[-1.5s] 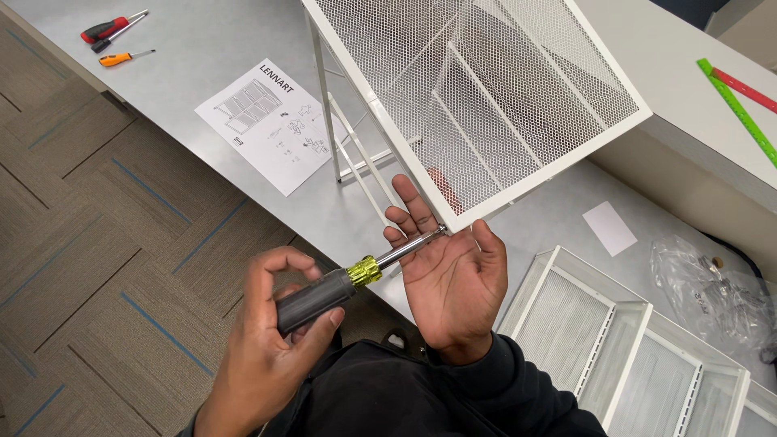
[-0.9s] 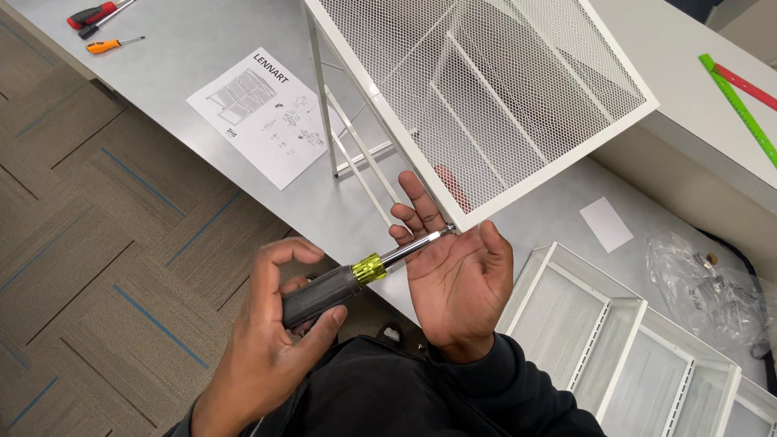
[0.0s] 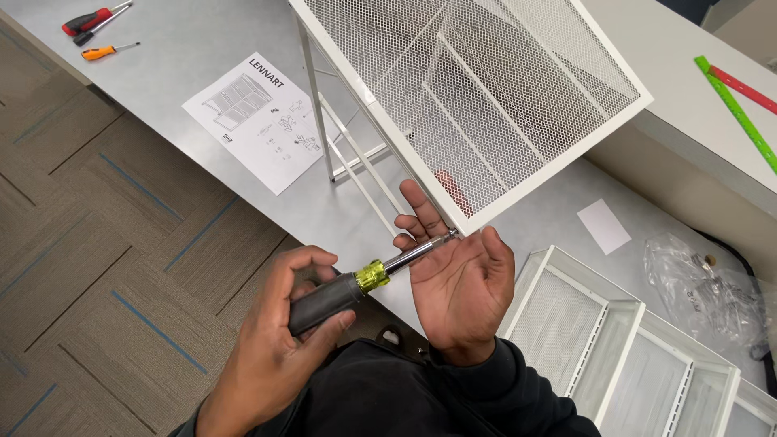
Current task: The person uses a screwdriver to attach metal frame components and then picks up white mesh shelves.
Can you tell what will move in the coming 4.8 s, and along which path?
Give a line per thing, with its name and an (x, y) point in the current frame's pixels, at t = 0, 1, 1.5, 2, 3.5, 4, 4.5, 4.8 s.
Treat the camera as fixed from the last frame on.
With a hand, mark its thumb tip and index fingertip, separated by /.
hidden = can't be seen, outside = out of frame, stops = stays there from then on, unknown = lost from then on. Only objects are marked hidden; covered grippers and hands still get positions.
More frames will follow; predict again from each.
black and yellow-green screwdriver: (363, 280) (374, 286) (380, 277) (397, 289) (290, 248) (174, 224) (219, 207) (261, 185)
small silver screw: (453, 234) (453, 234) (479, 235) (461, 221) hidden hidden hidden hidden
left hand: (349, 315)/(335, 264) (349, 295)/(356, 272) (362, 299)/(356, 267) (382, 299)/(388, 288) (287, 267)/(299, 252) (180, 245)/(185, 229) (219, 224)/(227, 214) (259, 201)/(265, 188)
right hand: (487, 228)/(439, 190) (501, 230)/(447, 189) (524, 228)/(463, 195) (527, 231)/(477, 197) (384, 253)/(376, 251) (321, 182)/(319, 188) (347, 235)/(349, 238) (389, 268)/(396, 268)

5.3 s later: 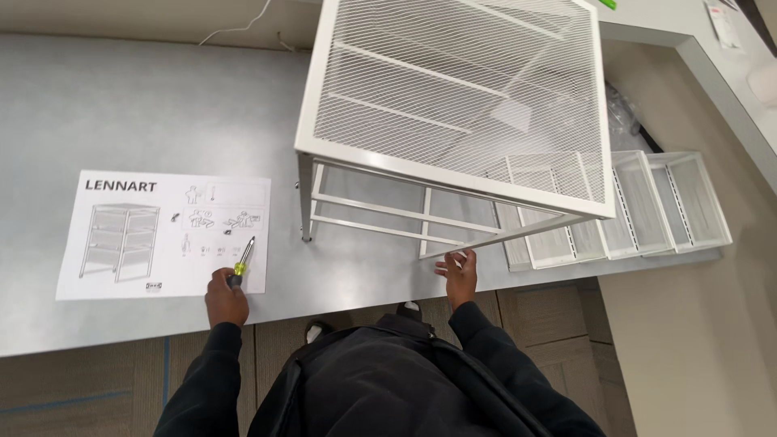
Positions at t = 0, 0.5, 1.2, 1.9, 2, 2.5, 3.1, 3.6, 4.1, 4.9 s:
white mesh top panel: (459, 91) (441, 75) (435, 54) (709, 180) (731, 209) (718, 270) (665, 224) (646, 203) (707, 178) (706, 194)
left hand: (236, 286)/(232, 272) (251, 154)/(290, 131) (309, 93)/(318, 71) (656, 240)/(649, 219) (653, 249)/(650, 228) (604, 195)/(611, 204) (573, 216)/(574, 215) (540, 234)/(535, 222) (491, 265)/(489, 264) (426, 282)/(431, 278)
right hand: (448, 255)/(459, 249) (450, 240)/(444, 227) (596, 172)/(588, 144) outside outside outside (747, 275)/(741, 247) (722, 267)/(706, 257) (766, 243)/(752, 239) (764, 245)/(753, 238)

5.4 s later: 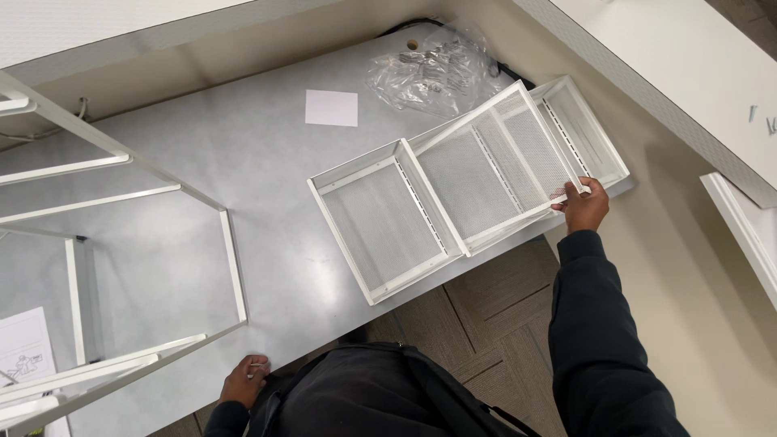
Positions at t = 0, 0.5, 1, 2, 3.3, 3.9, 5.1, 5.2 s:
white metal drawer frame: (103, 249) (103, 249) (103, 249) (94, 236) (171, 247) (209, 249) (130, 221) (141, 212)
left hand: (266, 367)/(270, 362) (265, 378)/(269, 373) (254, 391)/(256, 386) outside (8, 310)/(19, 329) (107, 385)/(72, 349) (54, 286)/(0, 244) (40, 312)/outside
right hand: (567, 181)/(575, 179) (544, 194)/(567, 192) (347, 263)/(344, 243) outside/(52, 391) (42, 430)/(44, 420) (212, 329)/(219, 315) (223, 328)/(226, 332) (224, 316)/(224, 322)

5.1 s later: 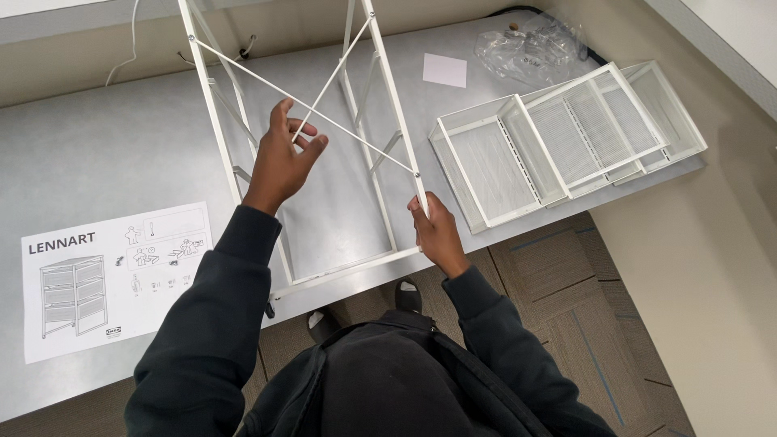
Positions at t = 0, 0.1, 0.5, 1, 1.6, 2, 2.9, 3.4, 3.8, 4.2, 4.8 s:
white metal drawer frame: (318, 127) (316, 127) (314, 118) (309, 119) (311, 113) (309, 118) stops
left hand: (321, 139)/(288, 102) (318, 153)/(287, 107) (255, 224)/(237, 207) (261, 242)/(285, 258) (263, 252)/(287, 269) (260, 253)/(279, 275) (264, 254)/(278, 275) (264, 255)/(279, 275) (264, 257)/(278, 275) (262, 290)/(284, 313) (187, 299)/(203, 300)
right hand: (416, 202)/(410, 211) (413, 195)/(407, 204) (406, 175)/(400, 180) (414, 161)/(416, 142) (271, 215)/(263, 201) (270, 210)/(267, 202) (275, 204)/(271, 198) (274, 203)/(271, 197) (274, 204)/(271, 198) (273, 206)/(269, 202) (272, 222)/(272, 223)

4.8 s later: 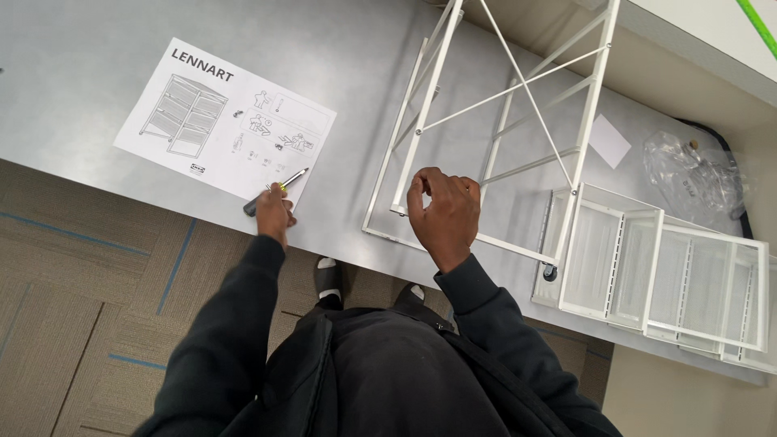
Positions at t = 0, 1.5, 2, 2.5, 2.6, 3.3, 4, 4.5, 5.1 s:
black and yellow-green screwdriver: (278, 191) (278, 191) (278, 191) (278, 191) (278, 191) (278, 191) (278, 191) (286, 193) (341, 97)
white metal drawer frame: (504, 115) (484, 105) (471, 103) (475, 104) (474, 103) (496, 108) (511, 114) stops
small black caster wheel: (550, 273) (533, 263) hidden hidden hidden (323, 218) (241, 182) (248, 164) (248, 164)
left hand: (274, 183)/(284, 192) (533, 258)/(527, 261) (541, 250)/(534, 278) (530, 288)/(533, 305) (515, 276)/(520, 293) (324, 215)/(329, 221) (246, 183)/(234, 179) (275, 214)/(262, 203) (333, 116)/(336, 83)
right hand: (419, 182)/(418, 183) (547, 202)/(542, 189) (550, 174)/(535, 179) (552, 169)/(540, 174) (551, 168)/(539, 172) (557, 175)/(552, 180) (575, 185)/(585, 188) (576, 189)/(582, 192) (528, 130)/(522, 103)

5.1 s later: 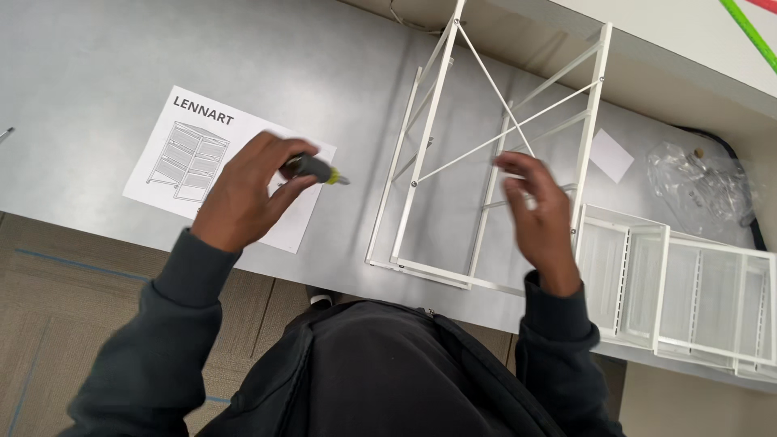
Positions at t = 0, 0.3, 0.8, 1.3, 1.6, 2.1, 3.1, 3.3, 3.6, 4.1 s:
black and yellow-green screwdriver: (318, 170) (430, 161) (443, 152) (445, 151) (447, 159) (449, 171) (441, 176) (443, 173) (449, 165) (459, 168)
left hand: (315, 181)/(314, 150) (429, 164)/(447, 124) (451, 149)/(468, 121) (453, 149)/(467, 121) (442, 163)/(456, 138) (435, 177)/(451, 165) (435, 161)/(448, 138) (418, 147)/(434, 138) (465, 157)/(440, 127) (469, 155)/(473, 135)
right hand: (509, 180)/(501, 154) (437, 173)/(432, 138) (424, 168)/(421, 141) (425, 168)/(420, 147) (426, 173)/(419, 153) (419, 181)/(418, 152) (413, 175)/(410, 161) (412, 177)/(408, 157) (408, 181)/(406, 166) (412, 171)/(413, 169)

